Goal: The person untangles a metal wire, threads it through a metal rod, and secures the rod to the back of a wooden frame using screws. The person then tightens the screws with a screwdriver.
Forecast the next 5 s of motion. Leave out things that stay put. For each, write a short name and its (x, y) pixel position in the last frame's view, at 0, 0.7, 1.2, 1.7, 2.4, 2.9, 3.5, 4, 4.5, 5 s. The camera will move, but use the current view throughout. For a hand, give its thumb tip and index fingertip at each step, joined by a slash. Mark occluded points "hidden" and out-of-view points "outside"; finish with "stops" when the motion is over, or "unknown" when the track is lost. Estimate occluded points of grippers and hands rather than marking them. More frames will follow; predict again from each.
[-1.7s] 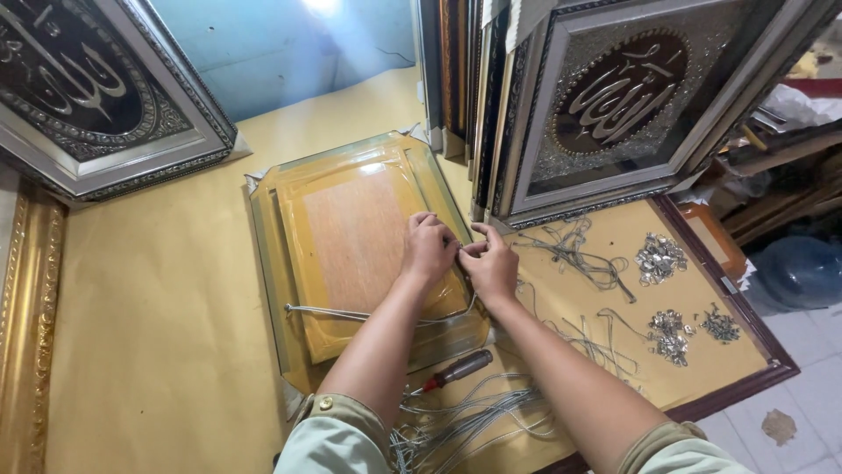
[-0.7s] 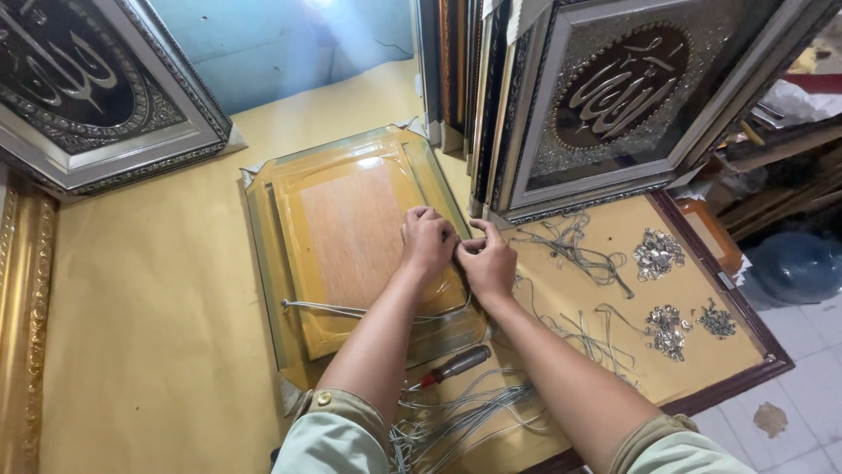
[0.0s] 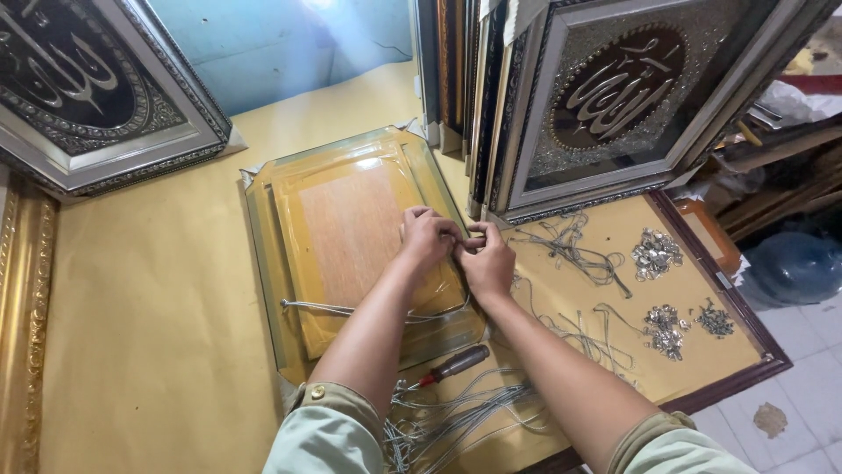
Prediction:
silver-grey hanging cord: (416, 317) (416, 316) (414, 314) (411, 310) (384, 302) (374, 293) (374, 275) (379, 273) stops
left hand: (452, 240)/(455, 239) (453, 236)/(451, 233) (452, 227)/(452, 222) (465, 258)/(458, 251) (454, 299)/(447, 300) (468, 245)/(463, 240) (456, 219)/(466, 230) (463, 257)/(451, 252) (456, 245)/(458, 240) (452, 244)/(457, 240)
right hand: (453, 243)/(468, 231) (452, 244)/(466, 233) (462, 241)/(460, 239) (461, 233)/(463, 239) (465, 233)/(469, 240) (474, 226)/(476, 231) (463, 235)/(458, 235) (470, 237)/(473, 228) (461, 253)/(464, 240) (459, 251)/(466, 242)

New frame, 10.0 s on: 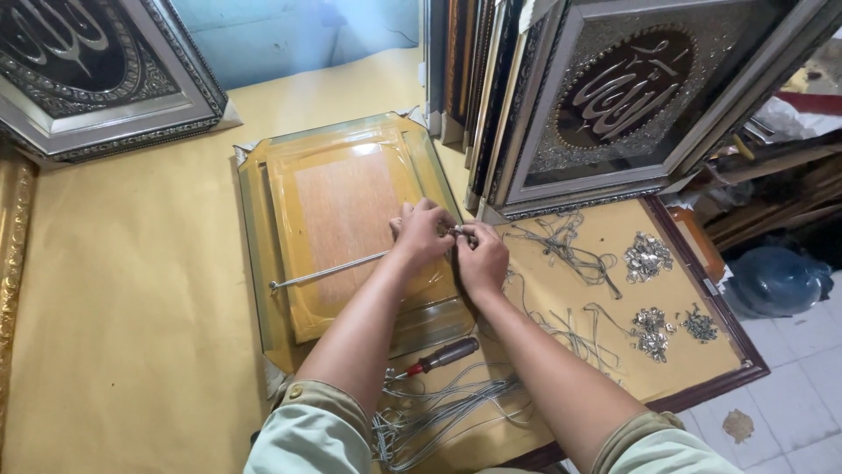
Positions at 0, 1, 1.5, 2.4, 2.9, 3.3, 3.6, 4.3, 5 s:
left hand: (453, 241)/(450, 227) (445, 230)/(446, 227) (448, 231)/(447, 229) (450, 244)/(449, 231) (452, 228)/(451, 224) (447, 222)/(447, 213) (450, 224)/(447, 202) (448, 235)/(459, 203) (440, 231)/(452, 201)
right hand: (460, 240)/(460, 231) (455, 239)/(463, 226) (458, 243)/(467, 224) (466, 233)/(468, 227) (467, 231)/(468, 228) (469, 225)/(472, 230) (466, 232)/(472, 230) (467, 230)/(471, 220) (463, 235)/(461, 222)

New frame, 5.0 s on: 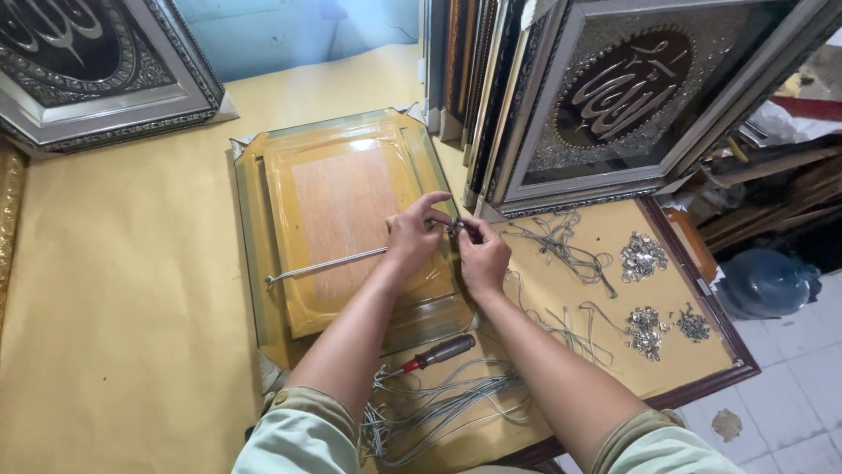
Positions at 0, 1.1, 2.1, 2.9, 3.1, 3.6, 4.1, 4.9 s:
silver-grey hanging cord: (368, 254) (369, 255) (370, 253) (367, 252) (363, 258) (362, 271) (371, 278) (366, 288)
left hand: (439, 229)/(451, 198) (454, 235)/(452, 205) (449, 221)/(448, 202) (448, 210)/(445, 196) (426, 258)/(417, 228) (432, 318)/(398, 259) (425, 318)/(404, 284) (432, 309)/(402, 300)
right hand: (461, 232)/(459, 219) (467, 229)/(469, 219) (458, 231)/(454, 225) (452, 228)/(446, 222) (440, 239)/(435, 230) (444, 240)/(440, 231) (463, 235)/(458, 221) (440, 235)/(439, 223)

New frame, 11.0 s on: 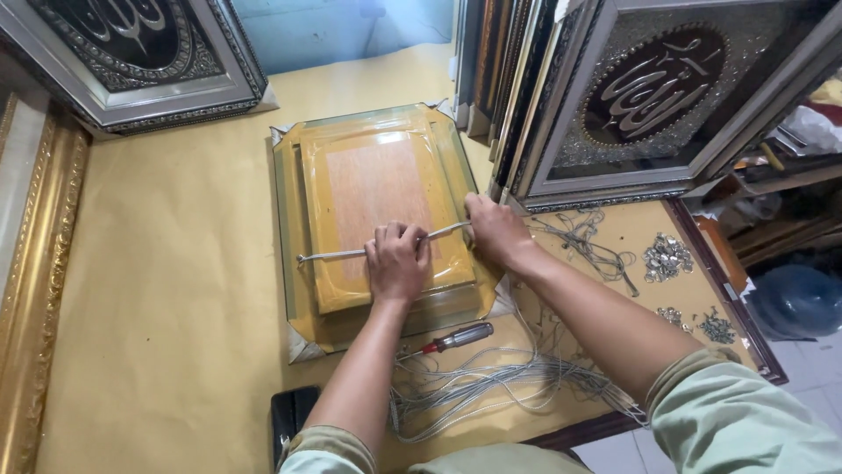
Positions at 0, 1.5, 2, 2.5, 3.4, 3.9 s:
left hand: (428, 244)/(424, 241) (450, 266)/(427, 262) (436, 253)/(428, 237) stops

